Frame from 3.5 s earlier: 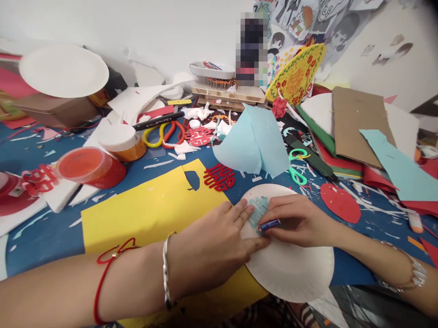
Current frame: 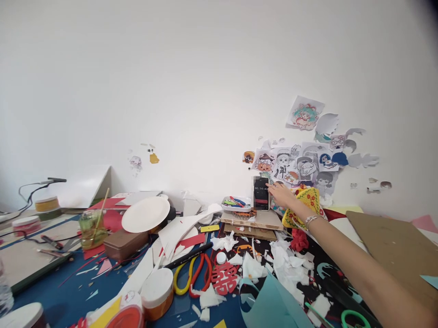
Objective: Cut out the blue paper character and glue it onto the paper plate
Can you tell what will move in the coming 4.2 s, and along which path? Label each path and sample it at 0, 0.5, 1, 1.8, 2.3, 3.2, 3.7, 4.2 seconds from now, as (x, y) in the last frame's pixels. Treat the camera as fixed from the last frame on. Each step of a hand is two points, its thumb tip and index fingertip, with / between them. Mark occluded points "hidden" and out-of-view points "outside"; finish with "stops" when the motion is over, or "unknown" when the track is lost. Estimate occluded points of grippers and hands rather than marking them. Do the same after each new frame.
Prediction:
right hand: (266, 195)/(264, 188) outside outside outside outside outside outside outside

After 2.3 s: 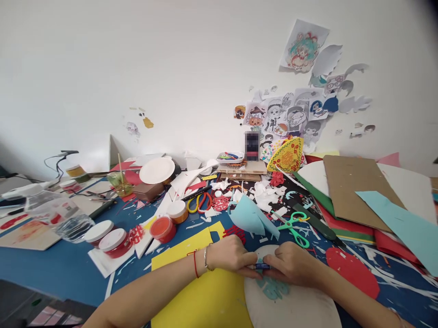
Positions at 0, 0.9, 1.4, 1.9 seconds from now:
small blue glue tube: (261, 266) (265, 264) (263, 260) (265, 257)
left hand: (261, 281)/(246, 264) (257, 270)/(251, 256) (257, 269)/(251, 255) (260, 262)/(252, 257)
right hand: (264, 269)/(269, 265) (266, 275)/(267, 258) (264, 273)/(267, 256) (267, 260)/(267, 257)

